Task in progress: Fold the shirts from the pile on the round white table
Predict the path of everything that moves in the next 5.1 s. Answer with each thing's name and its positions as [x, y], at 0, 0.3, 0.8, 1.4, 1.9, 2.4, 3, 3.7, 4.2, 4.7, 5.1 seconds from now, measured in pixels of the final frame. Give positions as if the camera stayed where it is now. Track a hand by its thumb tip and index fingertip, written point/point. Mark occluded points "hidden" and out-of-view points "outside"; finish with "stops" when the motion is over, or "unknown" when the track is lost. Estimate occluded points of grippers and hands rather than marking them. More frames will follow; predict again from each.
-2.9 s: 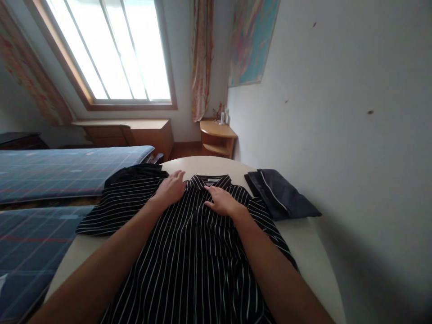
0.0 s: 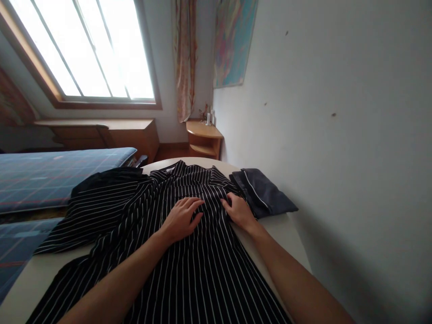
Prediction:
left hand: [200, 212]/[204, 202] [200, 218]/[205, 204] [205, 221]/[214, 210] [227, 261]/[235, 241] [203, 226]/[203, 208] [200, 220]/[202, 200] [203, 226]/[209, 207] [212, 237]/[218, 217] [216, 241]/[225, 231] [194, 211]/[195, 200] [179, 206]/[178, 197]
right hand: [222, 199]/[224, 203] [219, 202]/[223, 195] [224, 205]/[223, 189] [229, 199]/[224, 198] [240, 202]/[241, 194] [223, 198]/[217, 196] [237, 200]/[239, 203] [259, 182]/[261, 184] [236, 195]/[231, 194] [213, 229]/[202, 217] [213, 224]/[212, 213]

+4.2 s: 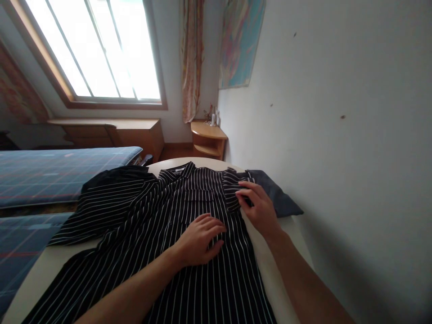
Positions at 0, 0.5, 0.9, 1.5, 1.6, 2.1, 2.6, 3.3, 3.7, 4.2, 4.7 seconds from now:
left hand: [220, 241]/[229, 231] [199, 211]/[199, 199] [184, 204]/[183, 196] [187, 215]/[195, 205] [184, 212]/[192, 204] [187, 211]/[190, 205] [209, 220]/[205, 205] [174, 196]/[173, 187] [178, 190]/[177, 189] [183, 204]/[179, 206] [187, 197]/[183, 199]
right hand: [240, 196]/[236, 194] [217, 228]/[206, 216] [217, 224]/[216, 213] [236, 209]/[229, 196] [237, 206]/[230, 199] [232, 207]/[225, 200] [218, 210]/[219, 196] [219, 214]/[219, 196] unknown

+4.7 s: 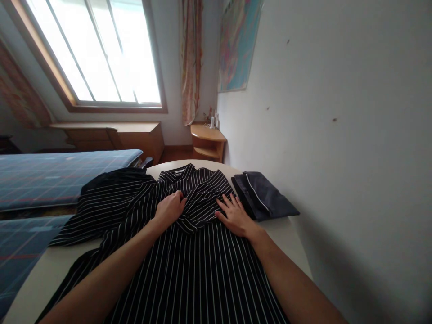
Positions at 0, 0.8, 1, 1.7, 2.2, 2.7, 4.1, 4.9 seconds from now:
left hand: [185, 199]/[182, 200] [185, 198]/[184, 193] [188, 203]/[189, 193] [177, 197]/[171, 188] [184, 195]/[180, 186] [180, 179]/[173, 175] [204, 210]/[203, 196] [201, 224]/[202, 206]
right hand: [215, 213]/[217, 199] [210, 206]/[211, 205] [211, 206]/[210, 204] [211, 213]/[216, 200] [210, 216]/[218, 201] [211, 213]/[218, 200] [217, 207]/[220, 197] [231, 201]/[229, 195]

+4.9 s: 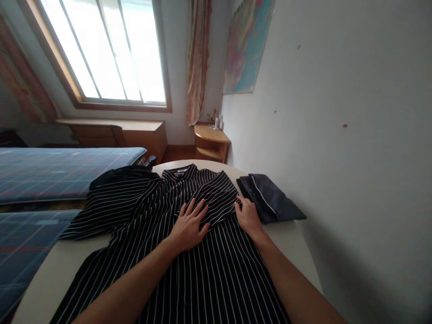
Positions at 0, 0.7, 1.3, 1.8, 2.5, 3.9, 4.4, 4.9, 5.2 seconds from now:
black shirt with white stripes: [180, 236] [179, 236] [176, 238] [177, 239] [180, 235] [181, 235] [180, 236] [185, 236] [192, 229]
left hand: [208, 224]/[209, 206] [209, 223]/[210, 207] [196, 209]/[200, 196] [198, 204]/[203, 198] [203, 203]/[203, 196] [192, 188]/[193, 182] [190, 193]/[188, 182] [200, 196]/[198, 188] [208, 189]/[205, 182]
right hand: [238, 203]/[236, 196] [240, 205]/[235, 196] [212, 217]/[198, 204] [208, 226]/[205, 218] [208, 240]/[202, 227] [208, 248]/[197, 235] [204, 245]/[191, 231] [205, 238]/[204, 218] [216, 224]/[215, 209]

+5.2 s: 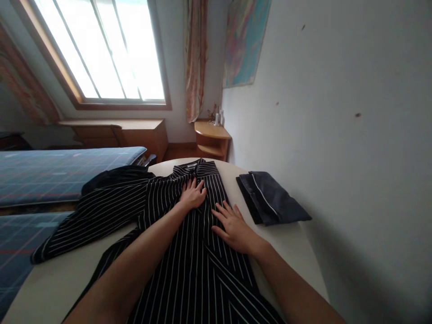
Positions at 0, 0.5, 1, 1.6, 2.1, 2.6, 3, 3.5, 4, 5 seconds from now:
black shirt with white stripes: [187, 232] [189, 231] [186, 237] [182, 234] [180, 232] [176, 233] [174, 230] [174, 230] [175, 233] [177, 235]
left hand: [205, 189]/[202, 181] [205, 184]/[206, 178] [208, 213]/[209, 197] [200, 195]/[199, 183] [199, 199]/[203, 191] [219, 264]/[231, 257] [204, 241]/[214, 232] [201, 236]/[210, 231] [205, 256]/[221, 252] [235, 293]/[235, 291]
right hand: [212, 227]/[211, 211] [217, 229]/[216, 210] [217, 238]/[215, 219] [223, 251]/[223, 240] [225, 263]/[222, 255] [230, 234]/[229, 235] [240, 237]/[235, 241] [250, 243]/[244, 240] [235, 233]/[237, 239] [229, 227]/[223, 224]

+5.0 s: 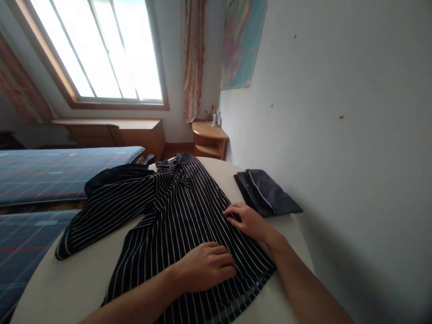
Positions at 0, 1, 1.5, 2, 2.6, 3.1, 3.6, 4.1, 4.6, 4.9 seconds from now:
left hand: [234, 275]/[235, 274] outside/[235, 317] [206, 225]/[212, 214] [202, 224]/[209, 213] [203, 222]/[212, 214] [206, 220]/[210, 221] [201, 217]/[209, 211] [198, 211]/[205, 208] [199, 216]/[204, 211] [200, 225]/[207, 220]
right hand: [228, 219]/[223, 216] [232, 209]/[232, 212] [229, 204]/[232, 210] [229, 203]/[230, 201] [231, 199]/[235, 201] [230, 204]/[230, 204] [204, 235]/[210, 227] [203, 232]/[206, 234] [205, 235]/[208, 235] [233, 202]/[235, 208]

